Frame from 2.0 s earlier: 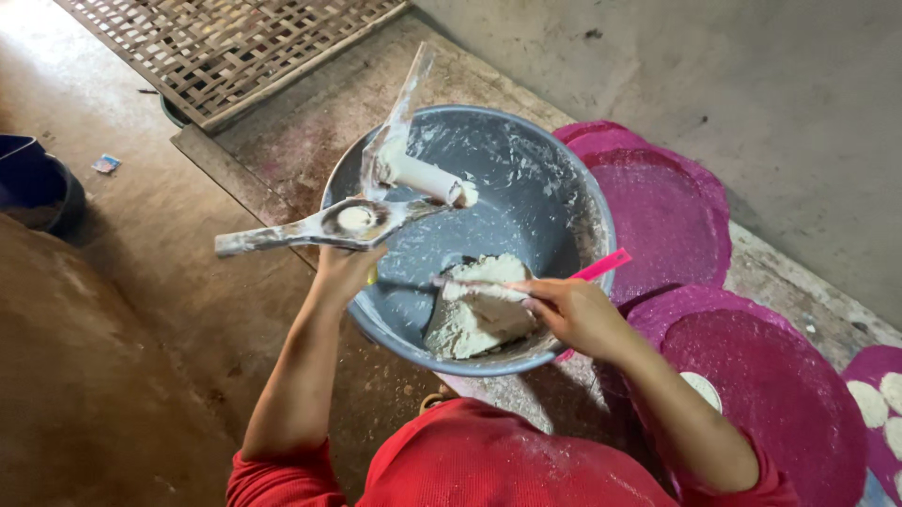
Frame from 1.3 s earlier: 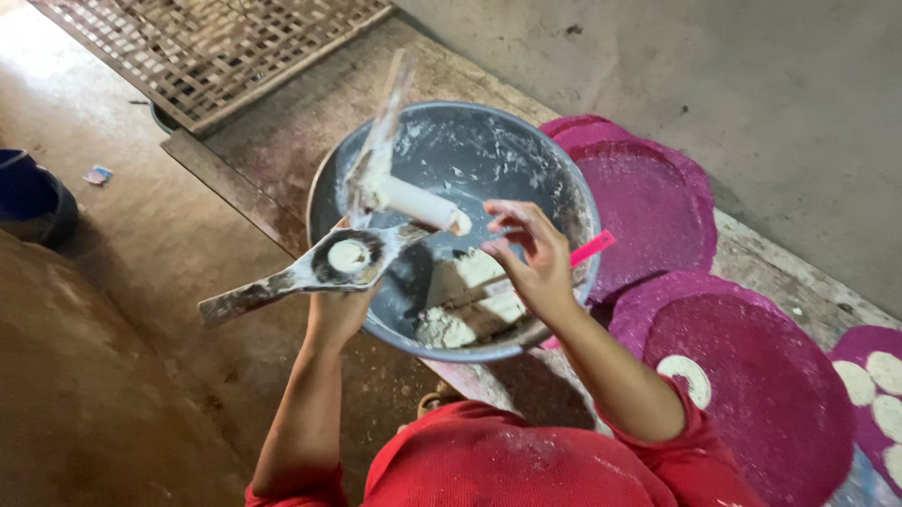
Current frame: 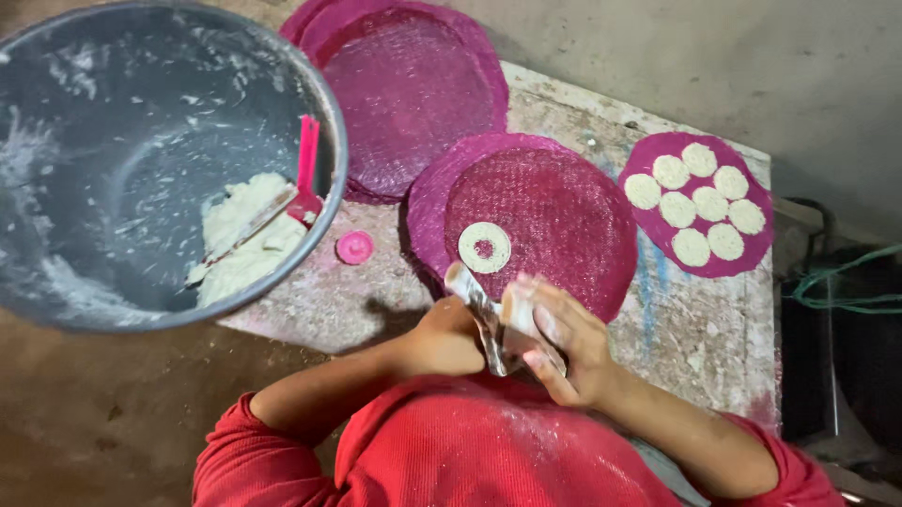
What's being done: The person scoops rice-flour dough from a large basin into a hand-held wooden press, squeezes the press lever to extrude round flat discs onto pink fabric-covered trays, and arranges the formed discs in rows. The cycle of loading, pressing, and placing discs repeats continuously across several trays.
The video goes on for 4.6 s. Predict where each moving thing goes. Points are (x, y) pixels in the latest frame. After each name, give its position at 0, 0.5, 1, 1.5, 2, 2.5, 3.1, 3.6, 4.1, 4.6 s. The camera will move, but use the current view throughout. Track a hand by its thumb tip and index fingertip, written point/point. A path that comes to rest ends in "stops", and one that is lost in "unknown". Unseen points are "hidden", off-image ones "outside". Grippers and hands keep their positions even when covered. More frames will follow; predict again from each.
wooden press base with brass barrel: (486, 321) (523, 262) (503, 240) (514, 228) (588, 234) (641, 264) (653, 268) (647, 261) (636, 256) (513, 262)
wooden press plunger: (524, 324) (571, 239) (537, 223) (558, 222) (639, 254) (682, 296) (688, 303) (686, 295) (677, 291) (556, 243)
thin white ring mold: (483, 246) (483, 246) (483, 246) (483, 246) (486, 242) (491, 238) (497, 197) (497, 197) (488, 226) (487, 230)
left hand: (521, 356)/(523, 336) (449, 146)/(510, 132) (452, 132)/(466, 146) (473, 176)/(496, 193) (470, 272)/(478, 207) (478, 276)/(487, 199) (450, 213)/(443, 204) (437, 235)/(424, 216) (475, 267)/(481, 252) (444, 138)/(500, 139)
right hand: (526, 354)/(538, 301) (607, 274)/(570, 295) (570, 253)/(563, 296) (584, 252)/(556, 281) (640, 298)/(588, 270) (673, 336)/(609, 295) (662, 347)/(612, 299) (662, 339)/(609, 289) (664, 339)/(607, 288) (585, 272)/(557, 307)

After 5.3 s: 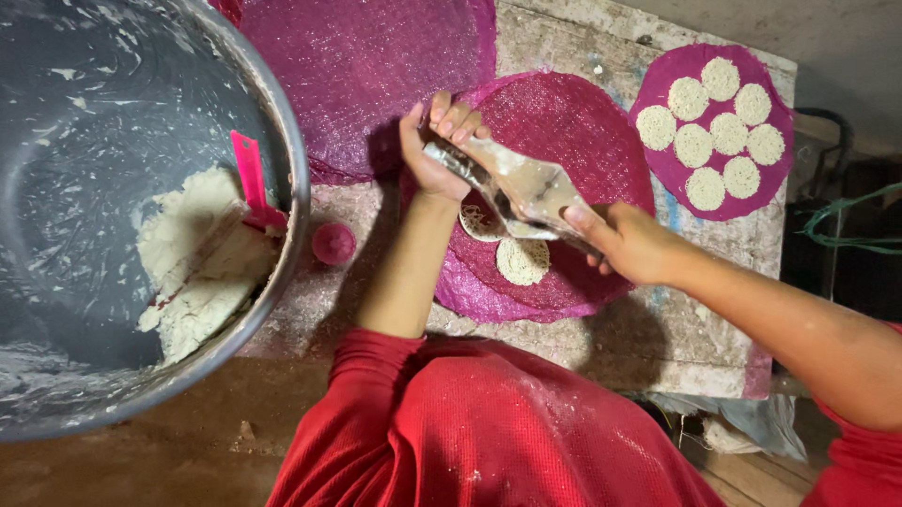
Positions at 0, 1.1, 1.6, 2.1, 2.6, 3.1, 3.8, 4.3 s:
wooden press base with brass barrel: (505, 208) (505, 191) (611, 174) (685, 230) (460, 428) (98, 360) outside outside
wooden press plunger: (536, 189) (529, 166) (663, 178) (717, 247) (542, 463) (414, 487) outside outside
flat dough-covered spatula stick: (199, 256) (199, 256) (199, 256) (199, 256) (199, 256) (199, 256) (191, 240) (211, 260)
thin white ring mold: (486, 214) (486, 214) (487, 212) (504, 144) (492, 137) stops
left hand: (416, 101)/(433, 121) (412, 69)/(431, 89) (485, 246)/(484, 167) (529, 202)/(555, 96) (484, 456)/(511, 400) (131, 433)/(183, 402) outside outside
right hand: (571, 210)/(588, 250) (559, 188)/(564, 206) (675, 251)/(626, 249) (674, 304)/(654, 282) (593, 477)/(591, 392) (449, 452)/(453, 395) (230, 254)/(232, 233) (252, 280)/(238, 273)

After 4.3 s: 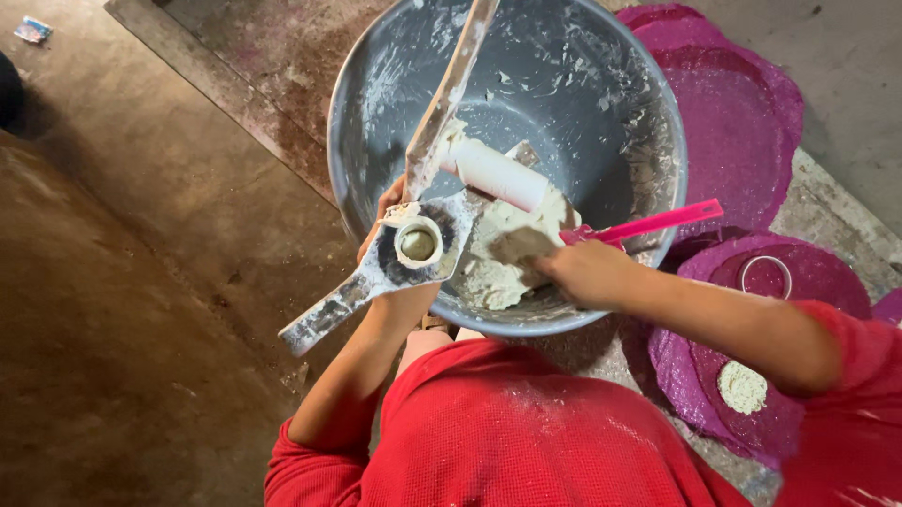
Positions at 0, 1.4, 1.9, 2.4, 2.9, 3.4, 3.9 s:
wooden press base with brass barrel: (417, 244) (477, 222) (466, 215) (438, 182) (441, 165) (536, 254) (696, 439)
wooden press plunger: (434, 145) (554, 157) (542, 138) (475, 54) (463, 49) (678, 197) outside
flat dough-covered spatula stick: (543, 251) (533, 221) (517, 208) (483, 172) (492, 176) (491, 215) (490, 250)
left hand: (456, 224)/(421, 179) (507, 246)/(514, 183) (501, 235)/(496, 160) (461, 161)/(439, 127) (460, 155)/(430, 97) (549, 299)/(558, 277) (748, 488)/(733, 462)
right hand: (549, 279)/(530, 266) (559, 250)/(558, 244) (545, 250)/(548, 236) (527, 224)/(513, 188) (532, 216)/(517, 185) (718, 259)/(645, 172) outside

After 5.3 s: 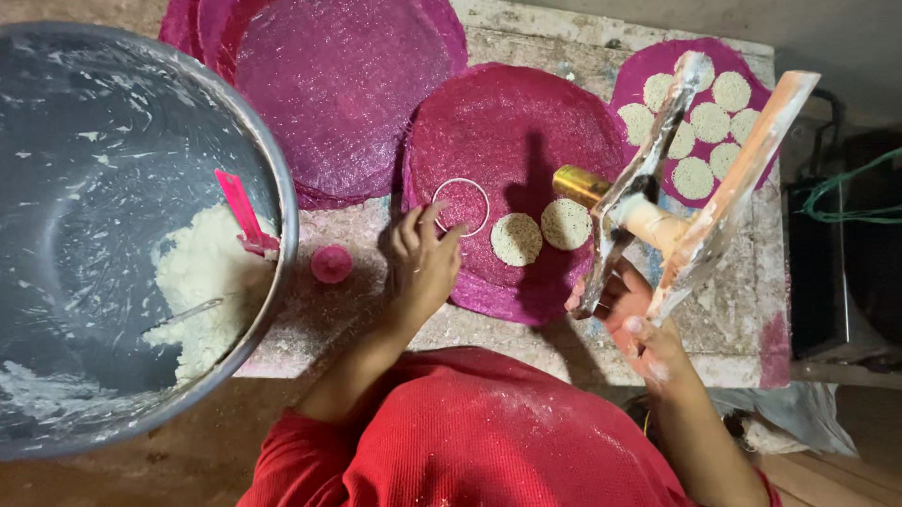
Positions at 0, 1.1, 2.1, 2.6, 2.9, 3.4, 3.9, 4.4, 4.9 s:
wooden press base with brass barrel: (620, 200) (481, 205) (459, 205) (473, 188) (467, 177) (588, 157) (537, 167) (450, 149) (464, 136)
wooden press plunger: (691, 242) (528, 181) (494, 183) (513, 176) (516, 178) (641, 185) (593, 176) (479, 124) (493, 114)
thin white ring mold: (459, 207) (463, 214) (463, 214) (463, 214) (463, 214) (471, 211) (457, 156) stops
left hand: (459, 251)/(461, 225) (396, 112)/(416, 100) (390, 99)/(407, 98) (404, 85)/(422, 86) (419, 102)/(445, 92) (466, 242)/(463, 158) (472, 149)/(458, 86) (344, 47)/(378, 68) (379, 37)/(395, 58)
right hand: (630, 326)/(598, 255) (575, 206)/(561, 257) (531, 211)/(533, 251) (545, 203)/(545, 237) (556, 216)/(536, 207) (662, 236)/(605, 208) (598, 206)/(573, 230) (514, 146)/(534, 186) (518, 133)/(534, 150)

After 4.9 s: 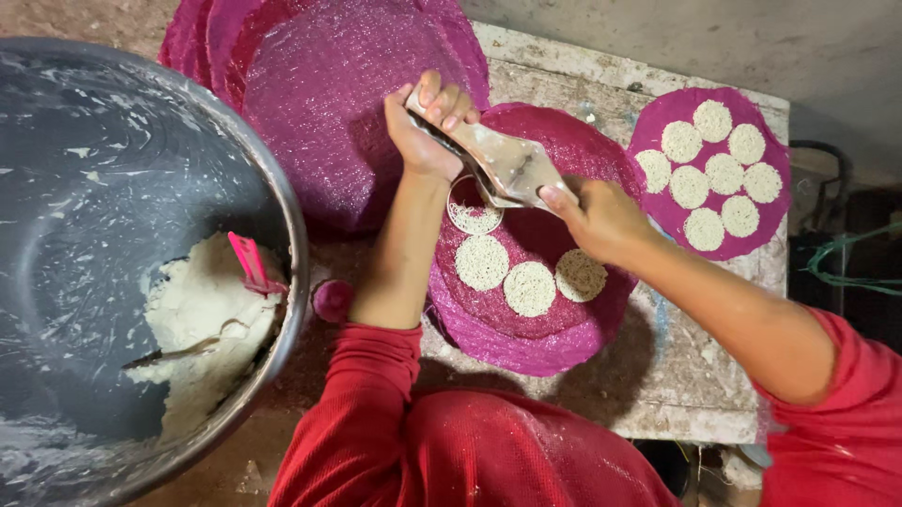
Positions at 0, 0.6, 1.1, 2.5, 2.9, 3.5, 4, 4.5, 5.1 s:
wooden press base with brass barrel: (486, 186) (493, 185) (471, 186) (452, 466) (304, 456) (5, 392) outside outside (84, 370)
wooden press plunger: (519, 166) (514, 161) (496, 168) outside outside (32, 276) outside outside (81, 279)
flat dough-covered spatula stick: (172, 353) (172, 353) (172, 353) (172, 353) (172, 353) (172, 353) (198, 302) (173, 282) (143, 351)
left hand: (406, 78)/(422, 102) (402, 78)/(421, 99) (381, 76)/(424, 91) (480, 458)/(492, 435) (267, 438)/(275, 432) (88, 396)/(93, 376) (13, 413)/outside (29, 382)/(10, 359) (57, 348)/(4, 307)
right hand: (544, 189)/(555, 200) (544, 179)/(557, 211) (530, 184)/(529, 181) outside/(577, 441) outside (165, 310)/(111, 276) (263, 281)/(274, 285) (245, 295)/(219, 268) (183, 337)/(185, 321)

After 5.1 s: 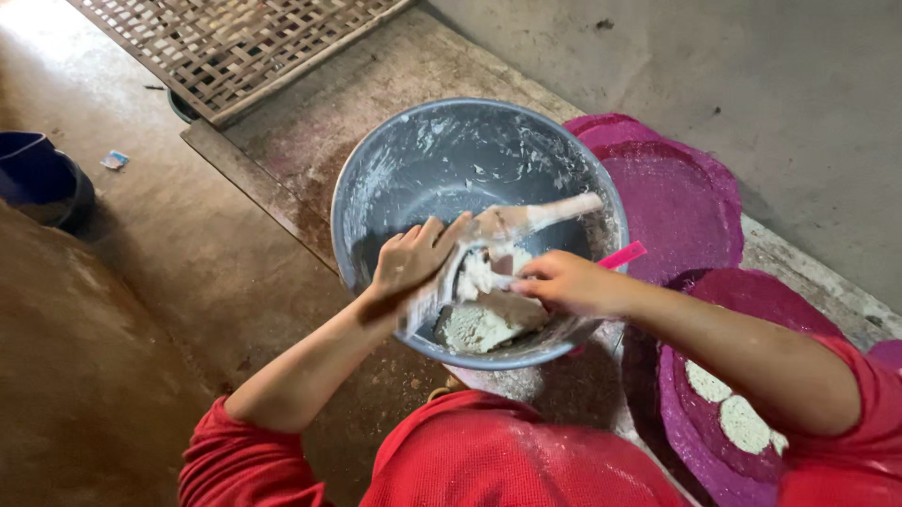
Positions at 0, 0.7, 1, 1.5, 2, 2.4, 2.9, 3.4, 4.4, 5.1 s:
wooden press base with brass barrel: (454, 275) (436, 260) (410, 243) (427, 224) (386, 240) (386, 223) (411, 245) (445, 222) (432, 261) (404, 227)
wooden press plunger: (500, 225) (497, 214) (451, 187) (424, 138) (468, 177) (422, 131) (469, 166) (455, 134) (484, 207) (422, 149)
flat dough-covered spatula stick: (500, 282) (494, 251) (485, 249) (497, 235) (539, 173) (501, 190) (550, 196) (512, 194) (490, 242) (443, 246)
left hand: (448, 255)/(462, 218) (468, 275)/(469, 242) (436, 244)/(436, 218) (440, 226)/(424, 195) (415, 269)/(427, 230) (421, 256)/(425, 213) (452, 262)/(437, 200) (470, 226)/(445, 174) (458, 275)/(462, 241) (430, 224)/(407, 178)
right hand: (521, 289)/(513, 282) (540, 272)/(522, 244) (541, 273)/(537, 258) (523, 272)/(508, 250) (583, 198)/(573, 169) (532, 219)/(522, 192) (591, 223)/(566, 214) (560, 220)/(547, 192) (558, 259)/(538, 245) (489, 297)/(472, 238)

